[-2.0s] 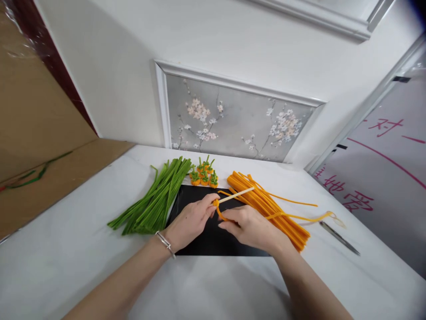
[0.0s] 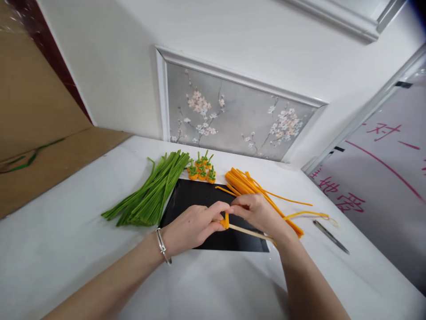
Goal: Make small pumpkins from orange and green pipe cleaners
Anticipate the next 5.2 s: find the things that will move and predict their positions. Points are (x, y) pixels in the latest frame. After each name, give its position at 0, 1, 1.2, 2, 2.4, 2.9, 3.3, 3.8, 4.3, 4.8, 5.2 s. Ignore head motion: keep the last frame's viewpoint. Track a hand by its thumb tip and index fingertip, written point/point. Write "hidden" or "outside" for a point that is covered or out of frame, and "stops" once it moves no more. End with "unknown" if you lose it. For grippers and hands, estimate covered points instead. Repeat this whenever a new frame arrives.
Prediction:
wooden stick: (245, 231) (238, 226) (237, 226) (236, 201) (234, 198) (217, 204) (240, 231) (232, 201) (236, 208) (240, 215) (231, 193)
orange pipe cleaner: (226, 220) (221, 212) (224, 214) (220, 207) (216, 203) (215, 208) (225, 213) (216, 208) (219, 208) (221, 207) (217, 197)
left hand: (222, 223)/(229, 218) (213, 214)/(219, 216) (215, 219)/(221, 221) (216, 208)/(227, 205) (215, 204)/(222, 204) (207, 203)/(214, 201) (217, 218)/(224, 222) (210, 201)/(215, 201) (208, 203)/(214, 205) (214, 206)/(219, 206) (208, 196)/(211, 193)
right hand: (229, 209)/(232, 215) (222, 210)/(224, 212) (228, 206)/(226, 208) (226, 203)/(225, 204) (222, 206)/(222, 205) (225, 206)/(222, 208) (231, 202)/(230, 205) (220, 224)/(229, 232) (228, 207)/(225, 210) (229, 204)/(229, 215) (221, 203)/(218, 213)

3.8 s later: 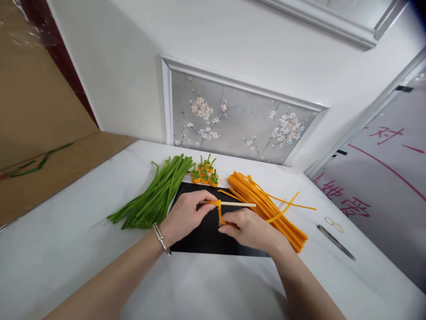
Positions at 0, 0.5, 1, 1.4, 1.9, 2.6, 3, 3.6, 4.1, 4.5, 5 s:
wooden stick: (235, 204) (239, 211) (243, 218) (234, 197) (237, 197) (231, 198) (224, 196) (246, 227) (240, 210) (230, 206) (245, 224)
orange pipe cleaner: (220, 212) (223, 211) (224, 210) (220, 200) (217, 205) (213, 204) (215, 212) (231, 217) (225, 216) (220, 219) (232, 215)
left hand: (213, 204)/(218, 204) (211, 206)/(218, 208) (217, 209)/(222, 209) (211, 199)/(215, 196) (221, 209)/(224, 201) (219, 206)/(224, 205) (210, 202)/(217, 201) (224, 222)/(231, 212) (218, 213)/(228, 210) (211, 209)/(219, 208) (221, 222)/(229, 219)
right hand: (223, 227)/(233, 235) (231, 210)/(228, 214) (232, 207)/(232, 218) (224, 206)/(221, 216) (228, 195)/(229, 218) (222, 210)/(226, 224) (223, 224)/(226, 232) (236, 204)/(233, 208) (227, 229)/(228, 237) (231, 229)/(235, 236) (238, 202)/(237, 206)

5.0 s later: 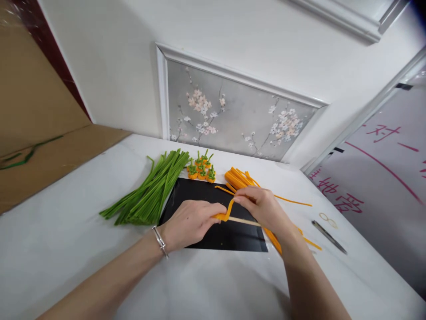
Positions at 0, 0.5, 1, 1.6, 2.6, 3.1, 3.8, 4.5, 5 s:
wooden stick: (241, 220) (231, 196) (223, 206) (242, 214) (237, 217) (239, 211) (227, 203) (241, 226) (240, 214)
orange pipe cleaner: (228, 212) (220, 211) (220, 209) (222, 212) (227, 212) (223, 209) (218, 214) (228, 216) (224, 213)
left hand: (217, 218)/(225, 216) (210, 202)/(220, 199) (210, 207)/(220, 205) (216, 213)/(225, 211) (216, 215)/(226, 212) (222, 211)/(222, 212) (213, 206)/(217, 206) (225, 224)/(219, 227) (222, 213)/(227, 213)
right hand: (235, 198)/(233, 203) (224, 230)/(232, 240) (230, 209)/(230, 216) (230, 211)/(233, 220) (235, 202)/(236, 211) (230, 207)/(237, 220) (227, 225)/(241, 238) (231, 201)/(239, 213) (230, 213)/(240, 222)

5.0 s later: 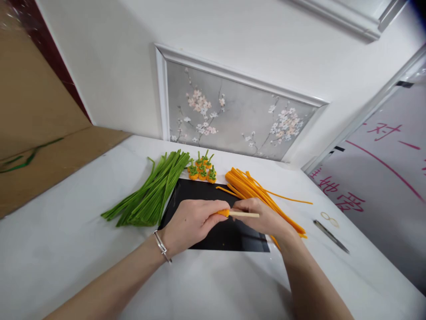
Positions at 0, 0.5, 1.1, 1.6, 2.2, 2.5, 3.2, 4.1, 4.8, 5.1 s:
wooden stick: (242, 214) (229, 201) (237, 219) (238, 213) (232, 202) (224, 191) (234, 217) (229, 205) (235, 215) (237, 220)
orange pipe cleaner: (225, 213) (220, 214) (227, 210) (223, 211) (222, 215) (215, 204) (225, 210) (222, 214) (227, 209) (226, 214)
left hand: (223, 214)/(228, 214) (215, 205)/(220, 203) (216, 216)/(219, 219) (220, 214)/(221, 214) (216, 206)/(226, 204) (210, 199)/(218, 196) (219, 216)/(216, 219) (214, 208)/(219, 206) (221, 217)/(221, 212) (224, 218)/(221, 220)
right hand: (231, 213)/(242, 222) (230, 232)/(248, 241) (238, 196)/(236, 203) unknown

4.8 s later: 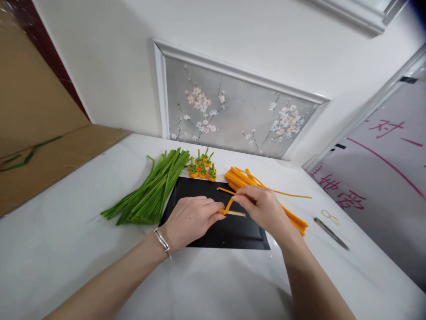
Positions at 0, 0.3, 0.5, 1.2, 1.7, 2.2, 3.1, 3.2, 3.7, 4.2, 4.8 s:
wooden stick: (235, 213) (238, 218) (238, 211) (227, 199) (236, 215) (236, 209) (234, 213) (235, 213) (235, 211) (225, 203) (223, 202)
orange pipe cleaner: (228, 207) (226, 212) (223, 212) (221, 211) (229, 208) (224, 210) (226, 207) (228, 206) (224, 208) (218, 205) (222, 219)
left hand: (221, 215)/(221, 211) (224, 217)/(221, 218) (223, 214)/(224, 212) (216, 205)/(219, 206) (225, 218)/(222, 218) (224, 212)/(228, 208) (219, 212)/(221, 214) (222, 213)/(222, 214) (221, 209)/(228, 201) (221, 206)/(227, 205) (220, 203)/(221, 209)
right hand: (234, 197)/(234, 200) (231, 201)/(240, 214) (231, 208)/(242, 219) (230, 224)/(246, 234) (235, 196)/(234, 201) (230, 212)/(235, 222) (234, 197)/(233, 201) (236, 195)/(238, 204) unknown

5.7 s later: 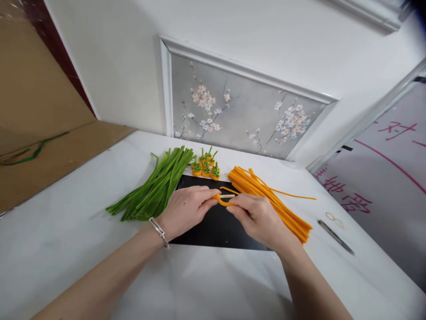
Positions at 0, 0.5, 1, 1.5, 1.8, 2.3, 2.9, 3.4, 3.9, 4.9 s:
wooden stick: (227, 196) (236, 214) (232, 199) (230, 201) (232, 204) (237, 210) (230, 199) (235, 211) (237, 213) (227, 200)
orange pipe cleaner: (221, 202) (227, 208) (224, 205) (223, 205) (225, 206) (226, 207) (225, 209) (228, 209) (229, 210) (222, 203)
left hand: (214, 200)/(221, 197) (224, 212)/(222, 216) (216, 202)/(225, 198) (217, 204)/(224, 199) (221, 207)/(224, 205) (224, 209)/(227, 211) (217, 203)/(226, 202) (226, 212)/(227, 210) (228, 212)/(225, 216) (216, 203)/(221, 202)
right hand: (230, 207)/(227, 213) (233, 195)/(235, 202) (229, 217)/(237, 229) (232, 214)/(240, 225) (234, 203)/(231, 205) (234, 201)/(236, 212) (231, 223)/(247, 235) (237, 200)/(237, 206) (234, 200)/(246, 214) (229, 208)/(230, 214)

